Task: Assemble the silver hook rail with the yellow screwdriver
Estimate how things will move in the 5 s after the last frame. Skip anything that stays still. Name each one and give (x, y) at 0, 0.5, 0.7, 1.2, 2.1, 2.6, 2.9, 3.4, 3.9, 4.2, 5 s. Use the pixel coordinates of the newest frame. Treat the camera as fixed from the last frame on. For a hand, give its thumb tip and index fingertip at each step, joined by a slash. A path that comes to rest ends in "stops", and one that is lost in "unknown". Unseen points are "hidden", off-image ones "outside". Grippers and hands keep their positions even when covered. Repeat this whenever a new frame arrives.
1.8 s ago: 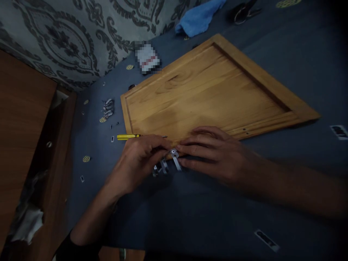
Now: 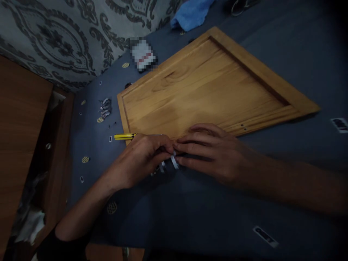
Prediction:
left hand: (168, 153)/(172, 156) (168, 153)/(172, 156) (169, 153)/(173, 156) (170, 152)/(176, 157) (169, 153)/(171, 154) (169, 151)/(178, 158) (169, 151)/(176, 157) (160, 153)/(177, 156) (177, 166)/(175, 147) (178, 167)/(177, 144) (184, 169)/(178, 154)

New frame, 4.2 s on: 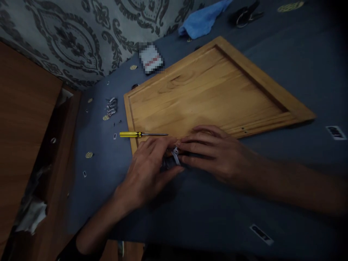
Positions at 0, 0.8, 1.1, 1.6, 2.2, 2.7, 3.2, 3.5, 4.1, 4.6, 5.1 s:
yellow and black screwdriver: (137, 134) (137, 134) (137, 134) (137, 134) (137, 134) (137, 134) (138, 134) (138, 134) (113, 135) (139, 134) (143, 135)
left hand: (181, 165)/(181, 143) (186, 167)/(181, 153) (186, 166)/(181, 153) (185, 167)/(180, 152) (185, 167)/(180, 153) (185, 167)/(180, 150) (124, 135)/(134, 125) (129, 137)/(135, 132) (110, 130)/(112, 127) (141, 130)/(143, 126) (149, 130)/(148, 129)
right hand: (191, 156)/(178, 161) (191, 155)/(179, 160) (191, 155)/(177, 160) (192, 154)/(178, 155) (191, 155)/(174, 156) stops

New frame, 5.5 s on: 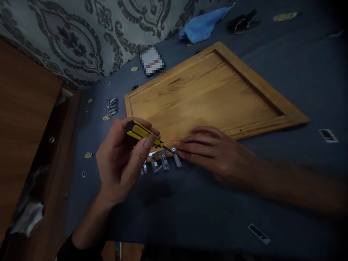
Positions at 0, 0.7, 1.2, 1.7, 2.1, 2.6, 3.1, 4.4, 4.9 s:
left hand: (153, 134)/(155, 130) (154, 139)/(155, 128) (155, 140)/(154, 126) (166, 148)/(161, 133) (166, 147)/(162, 132) (169, 150)/(160, 134) (166, 147)/(153, 112) (148, 139)/(133, 108) (155, 142)/(148, 112)

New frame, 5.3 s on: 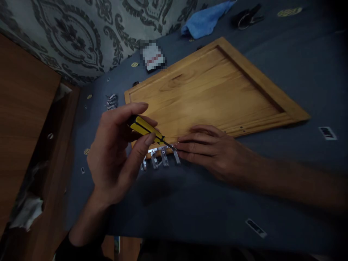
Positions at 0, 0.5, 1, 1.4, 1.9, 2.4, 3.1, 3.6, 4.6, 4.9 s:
yellow and black screwdriver: (148, 130) (148, 130) (150, 132) (150, 134) (144, 133) (137, 130) (147, 134) stops
left hand: (155, 139)/(150, 104) (156, 140)/(148, 107) (161, 139)/(154, 107) (163, 140)/(164, 107) (159, 140)/(155, 104) (150, 132)/(147, 102) (155, 138)/(159, 109) (155, 138)/(161, 107) (159, 135)/(170, 114) (164, 137)/(169, 113)

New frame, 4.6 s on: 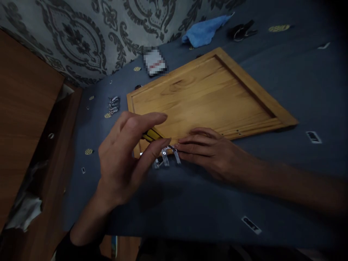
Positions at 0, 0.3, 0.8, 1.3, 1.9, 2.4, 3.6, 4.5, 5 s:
left hand: (164, 135)/(175, 116) (168, 137)/(174, 116) (176, 138)/(174, 107) (162, 137)/(171, 108) (164, 138)/(172, 110) (171, 138)/(176, 110) (162, 137)/(171, 108) (169, 139)/(182, 117) (158, 135)/(162, 106)

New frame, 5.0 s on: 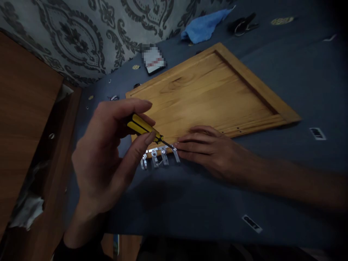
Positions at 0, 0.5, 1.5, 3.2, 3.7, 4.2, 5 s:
yellow and black screwdriver: (147, 130) (155, 132) (149, 131) hidden (156, 134) stops
left hand: (155, 133)/(158, 104) (162, 137)/(173, 115) (155, 134)/(166, 104) unknown

